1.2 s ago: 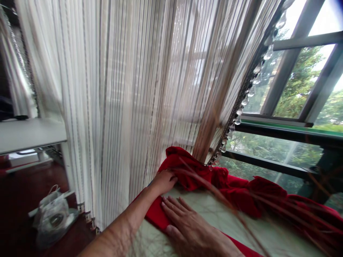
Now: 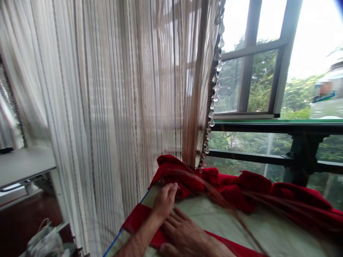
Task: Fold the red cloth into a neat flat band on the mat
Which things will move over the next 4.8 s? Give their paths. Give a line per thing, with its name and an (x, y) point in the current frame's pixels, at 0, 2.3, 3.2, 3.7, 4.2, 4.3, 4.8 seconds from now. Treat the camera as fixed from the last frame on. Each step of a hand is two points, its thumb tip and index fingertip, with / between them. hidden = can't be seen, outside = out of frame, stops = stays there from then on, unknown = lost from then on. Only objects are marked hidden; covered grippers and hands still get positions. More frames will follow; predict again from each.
left hand: (173, 183)/(178, 190) (171, 184)/(172, 198) (163, 178)/(166, 191) (183, 195)/(182, 205) outside/(225, 232) outside/(222, 229) outside/(217, 222)
right hand: (159, 255)/(152, 221) (178, 217)/(163, 209) (162, 251)/(162, 210) unknown

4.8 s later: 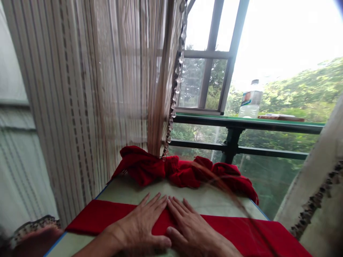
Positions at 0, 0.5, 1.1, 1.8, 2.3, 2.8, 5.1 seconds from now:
red cloth folded into a band: (169, 226) (169, 226) (169, 226) (169, 226) (165, 230) (167, 224) (204, 229)
left hand: (173, 251)/(172, 202) (169, 226)/(167, 199) (150, 215)/(153, 196) (150, 200)/(152, 198) (170, 198)/(165, 207) (168, 194)/(169, 198) unknown
right hand: (169, 234)/(165, 200) (170, 233)/(165, 206) (168, 230)/(163, 208) (168, 232)/(161, 209) (169, 229)/(166, 203) (166, 234)/(166, 203) (179, 209)/(171, 195)

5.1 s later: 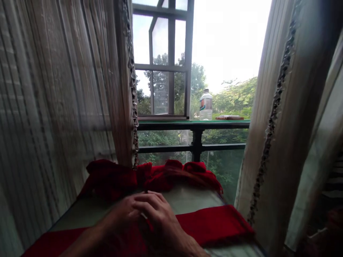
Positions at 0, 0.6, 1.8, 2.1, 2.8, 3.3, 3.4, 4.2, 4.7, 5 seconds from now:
red cloth folded into a band: (150, 234) (135, 242) (133, 242) (132, 246) (134, 247) (136, 242) (136, 243) (138, 239) stops
right hand: (134, 220)/(127, 208) (131, 255)/(136, 234) (136, 241)/(126, 220) (130, 252)/(118, 229) outside/(118, 235) outside/(128, 247) outside/(131, 243) outside/(139, 231) outside/(139, 232) outside/(139, 235)

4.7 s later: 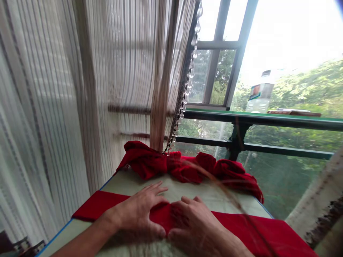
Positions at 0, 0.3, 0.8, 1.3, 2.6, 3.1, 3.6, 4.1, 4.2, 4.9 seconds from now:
red cloth folded into a band: (167, 218) (167, 220) (166, 222) (166, 221) (167, 222) (166, 221) (166, 222) (165, 222) (165, 222) (163, 224)
left hand: (163, 242)/(170, 204) (162, 227)/(168, 207) (160, 212)/(161, 211) (159, 219)/(161, 221) (162, 222)/(167, 212) (161, 214)/(166, 205) (155, 202)/(154, 202) stops
right hand: (169, 239)/(171, 212) (169, 235)/(171, 215) (174, 216)/(173, 218) (173, 218)/(173, 226) (172, 224)/(173, 221) (169, 231)/(172, 221) (170, 225)/(170, 217) (170, 224)/(168, 218) (170, 226)/(168, 218) (168, 231)/(162, 211)

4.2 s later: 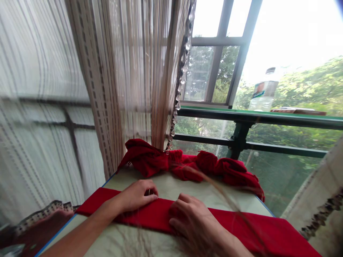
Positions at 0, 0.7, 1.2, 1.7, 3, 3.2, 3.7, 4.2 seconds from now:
left hand: (157, 198)/(157, 198) (157, 198)/(157, 198) (157, 198)/(157, 199) (157, 198)/(158, 198) (183, 221)/(183, 191) (193, 234)/(189, 197) (173, 208)/(173, 192) (137, 202)/(141, 189)
right hand: (172, 221)/(170, 214) (170, 225)/(164, 207) (168, 229)/(165, 200) (169, 227)/(168, 205) (169, 226)/(165, 201) (171, 228)/(165, 204) (167, 224)/(165, 200) (168, 220)/(166, 199)

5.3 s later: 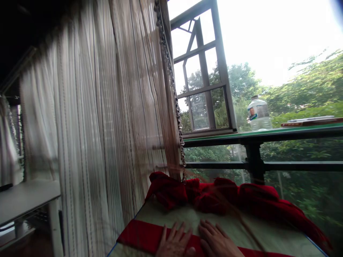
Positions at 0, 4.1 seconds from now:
left hand: (193, 251)/(193, 229) (185, 246)/(187, 226)
right hand: (202, 243)/(194, 230) (191, 248)/(190, 225)

